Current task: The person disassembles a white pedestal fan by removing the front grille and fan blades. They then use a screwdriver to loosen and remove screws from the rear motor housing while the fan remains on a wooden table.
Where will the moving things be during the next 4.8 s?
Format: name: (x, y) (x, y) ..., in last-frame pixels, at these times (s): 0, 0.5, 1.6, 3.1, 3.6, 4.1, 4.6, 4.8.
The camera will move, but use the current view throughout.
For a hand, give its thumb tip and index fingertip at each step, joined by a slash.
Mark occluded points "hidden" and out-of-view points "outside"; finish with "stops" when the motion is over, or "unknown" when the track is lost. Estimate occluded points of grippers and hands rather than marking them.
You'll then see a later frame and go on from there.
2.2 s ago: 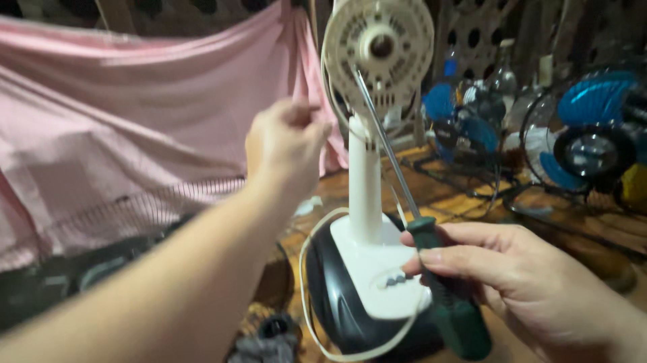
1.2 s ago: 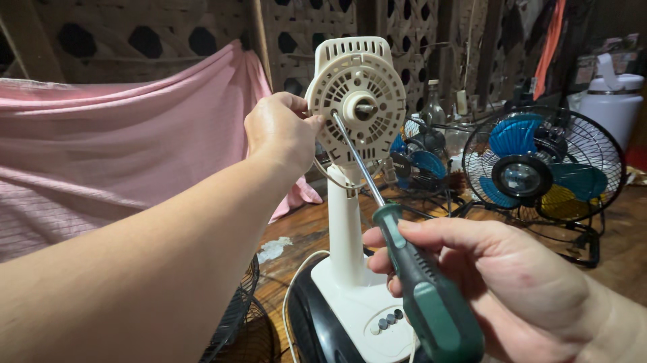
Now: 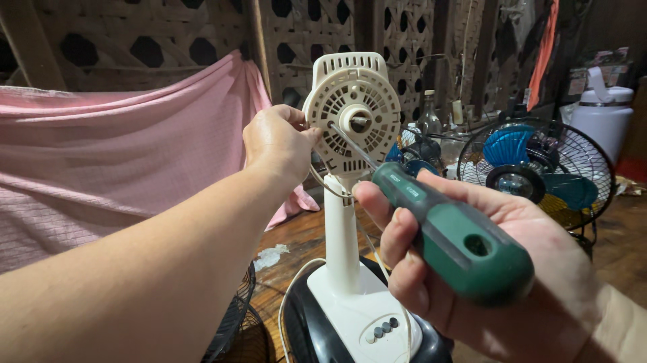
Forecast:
green-handled screwdriver: (417, 202) (413, 202) (429, 267) (407, 139) (401, 145) (392, 160) (380, 166) (379, 165)
left hand: (320, 134)/(307, 125) (319, 136)/(306, 126) (317, 134)/(306, 123) (305, 128)/(285, 127) (296, 129)/(282, 134) (302, 133)/(289, 133) (306, 133)/(288, 122) (303, 133)/(285, 121)
right hand: (433, 181)/(369, 192) (430, 185)/(370, 196) (460, 275)/(414, 289) (377, 127)/(373, 138) (371, 140)/(365, 149) (373, 145)/(362, 150) (355, 159)/(350, 155) (355, 156)/(350, 154)

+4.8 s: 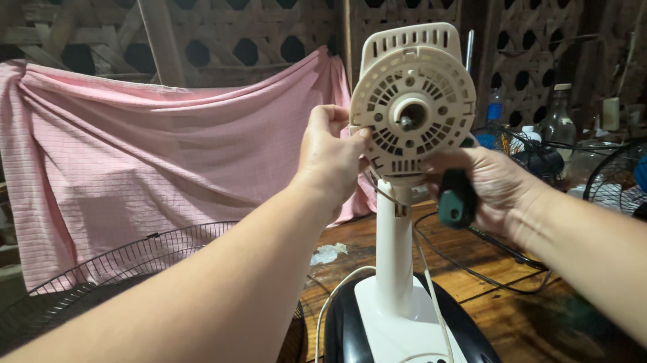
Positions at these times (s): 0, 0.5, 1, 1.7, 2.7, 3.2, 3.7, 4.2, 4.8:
green-handled screwdriver: (460, 171) (462, 162) (484, 155) (474, 172) (499, 286) (435, 324) (366, 304) (350, 273) (350, 226)
white fan with black base: (395, 212) (398, 214) (394, 214) (396, 215) (399, 220) (376, 253) stops
left hand: (371, 127)/(354, 114) (365, 142)/(350, 127) (382, 140)/(348, 122) (396, 157)/(355, 142) (386, 175)/(350, 127) (435, 231)/(441, 252) (381, 204)/(374, 224) (361, 187)/(374, 199) (361, 133)/(364, 180)
right hand: (430, 158)/(425, 155) (426, 172)/(425, 137) (437, 140)/(443, 139) (434, 153)/(431, 160) (504, 294)/(478, 288) (440, 329)/(405, 323) (376, 312)/(335, 309) (381, 236)/(349, 251) (388, 191)/(339, 212)

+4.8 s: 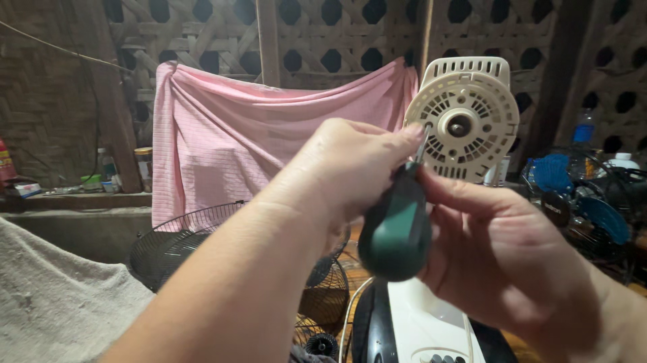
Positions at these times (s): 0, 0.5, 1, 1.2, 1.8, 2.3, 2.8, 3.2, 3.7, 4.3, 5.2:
green-handled screwdriver: (406, 192) (350, 216) (296, 180) (274, 173) (229, 167) (268, 157) (277, 135) (310, 159) (301, 142) (322, 153) (342, 173)
left hand: (424, 129)/(422, 164) (416, 186)/(379, 191) (369, 191)/(338, 212) (372, 180)/(332, 195) (375, 162)/(328, 169) (360, 141)/(323, 156) (370, 143)/(341, 129) (370, 171)/(331, 172) (364, 161)/(342, 193) (374, 178)/(347, 193) (357, 175)/(381, 221)
right hand: (437, 170)/(401, 178) (409, 155)/(386, 171) (408, 149)/(373, 151) (407, 143)/(385, 150) (415, 135)/(402, 144) (484, 113)/(447, 142) (470, 121)/(455, 137) (464, 122)/(447, 137) (469, 112)/(445, 128) (467, 113)/(447, 137) (456, 112)/(453, 120)

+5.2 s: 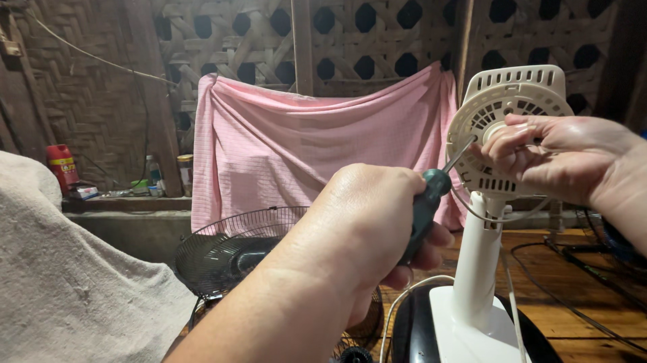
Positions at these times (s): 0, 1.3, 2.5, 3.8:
green-handled screwdriver: (431, 192) outside (441, 355) (441, 355)
white fan with black base: (484, 222) (478, 237) (532, 236) (577, 210)
left hand: (415, 187)/(442, 235) outside (490, 133)/(470, 140) (519, 134)/(542, 100)
right hand: (511, 120)/(508, 128) (540, 120)/(517, 134) (516, 110)/(526, 119) (588, 83)/(588, 106)

